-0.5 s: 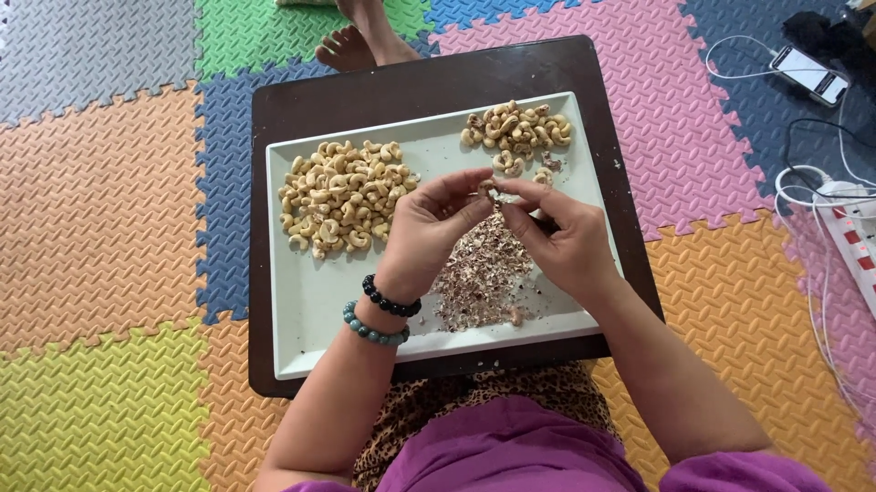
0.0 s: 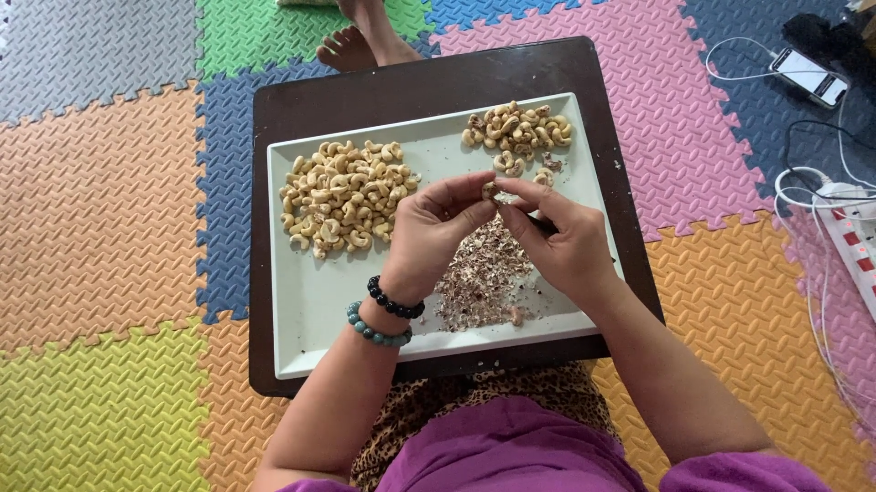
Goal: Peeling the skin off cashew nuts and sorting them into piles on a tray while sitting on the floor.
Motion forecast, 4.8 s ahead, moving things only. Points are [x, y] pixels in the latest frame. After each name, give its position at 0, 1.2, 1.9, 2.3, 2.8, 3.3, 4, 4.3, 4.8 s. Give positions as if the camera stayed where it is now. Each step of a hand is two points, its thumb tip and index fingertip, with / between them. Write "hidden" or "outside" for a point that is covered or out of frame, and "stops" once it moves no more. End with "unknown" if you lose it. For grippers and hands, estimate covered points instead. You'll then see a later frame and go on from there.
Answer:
left hand: [494, 205]/[487, 176] [491, 208]/[492, 184] [499, 210]/[489, 183] [502, 212]/[491, 185] [501, 212]/[490, 186] [482, 195]/[492, 179] [490, 202]/[491, 174] [492, 203]/[491, 179] [482, 189]/[488, 179]
right hand: [500, 204]/[499, 177] [507, 204]/[499, 189] [505, 203]/[500, 179] [508, 203]/[493, 190] [505, 208]/[496, 188] [521, 193]/[511, 171] [506, 206]/[500, 180] [508, 204]/[499, 187] [516, 197]/[509, 177]

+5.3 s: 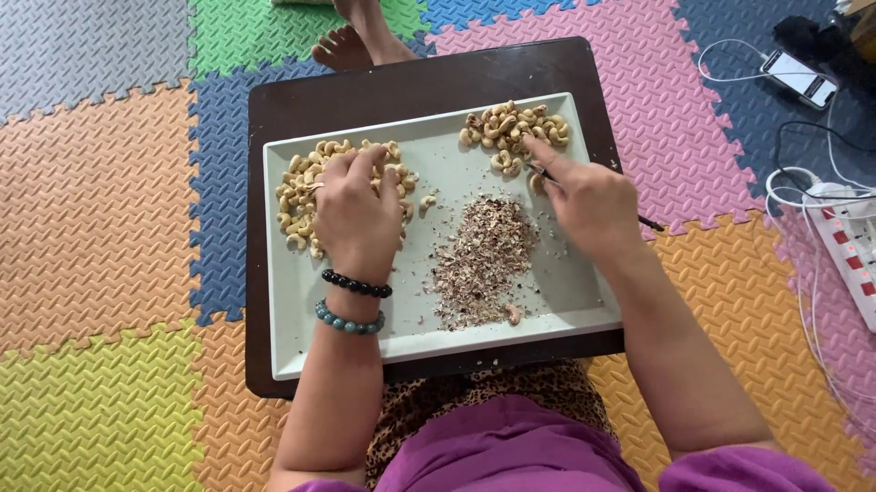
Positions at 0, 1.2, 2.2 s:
small dark-handled knife: [591, 195] [565, 207] [543, 221]
cashew nut: [537, 182] [494, 196] [485, 188]
left hand: [392, 177]/[382, 154] [479, 189]/[480, 164] [490, 201]/[481, 168]
right hand: [550, 186]/[528, 138] [529, 188]/[517, 162] [510, 208]/[502, 187]

